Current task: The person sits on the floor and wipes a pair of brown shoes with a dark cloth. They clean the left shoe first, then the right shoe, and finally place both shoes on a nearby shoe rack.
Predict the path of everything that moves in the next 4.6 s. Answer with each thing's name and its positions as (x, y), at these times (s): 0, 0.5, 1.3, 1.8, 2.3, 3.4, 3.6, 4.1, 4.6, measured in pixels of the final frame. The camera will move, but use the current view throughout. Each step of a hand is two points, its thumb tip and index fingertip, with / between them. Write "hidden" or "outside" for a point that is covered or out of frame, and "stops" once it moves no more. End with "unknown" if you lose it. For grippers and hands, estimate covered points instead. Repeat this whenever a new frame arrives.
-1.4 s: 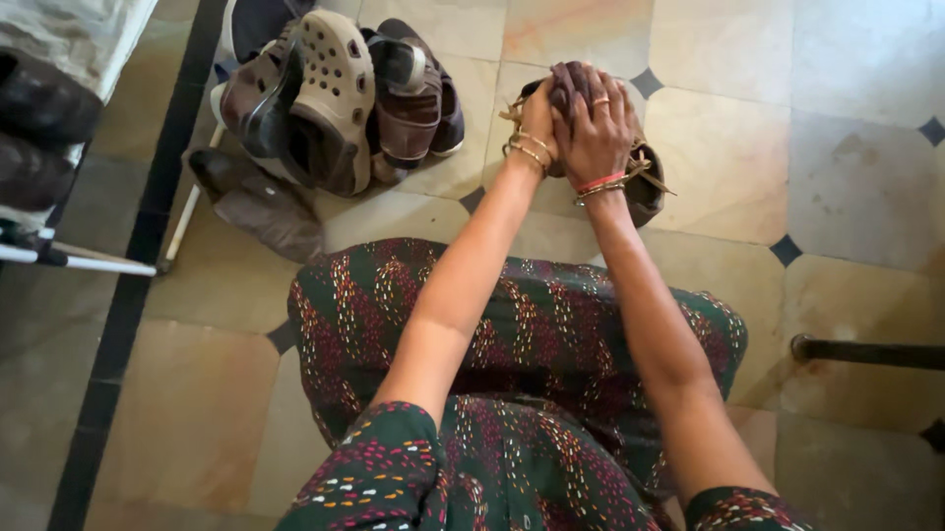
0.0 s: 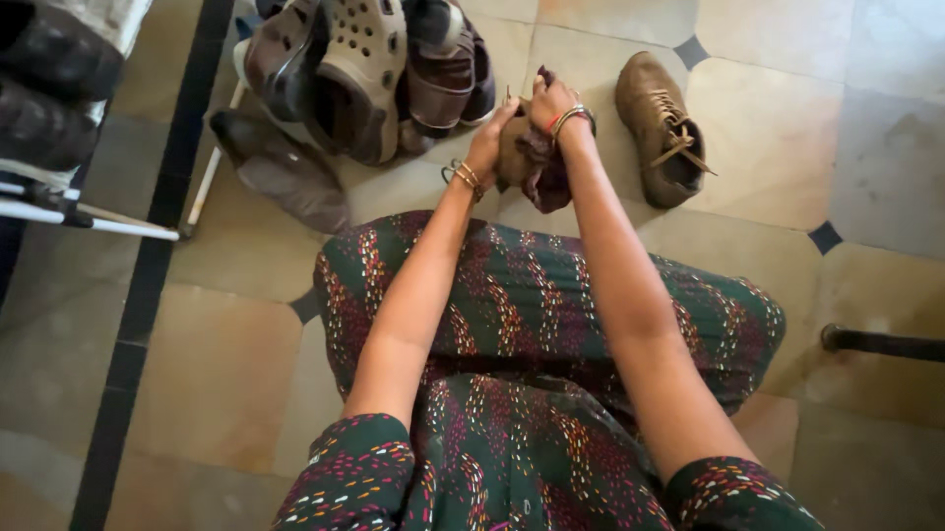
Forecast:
brown lace-up shoe: (520, 148) (504, 168) (536, 127) (521, 151) (528, 139) (531, 89) (555, 92) (554, 108) (533, 73)
brown lace-up shoe: (660, 130) (660, 130) (660, 130) (660, 130) (660, 130) (638, 86) (661, 89) (631, 100) (604, 76)
dark maroon cloth: (549, 177) (539, 178) (595, 102) (541, 92) (553, 134) (574, 172) stops
left hand: (512, 103)/(527, 105) (503, 126)/(520, 130) (543, 188)/(541, 171) (552, 201)/(551, 172) (551, 193)/(556, 174) (564, 162)/(552, 154) (549, 160)/(547, 160) (548, 162)/(547, 157) (544, 116)/(556, 111)
right hand: (535, 81)/(544, 80) (538, 95)/(549, 96) (628, 41)/(620, 57) (522, 106)/(527, 90) (559, 149)/(559, 148) (623, 175)/(666, 131) (641, 157)/(664, 145) (620, 159)/(650, 140) (596, 131)/(630, 83)

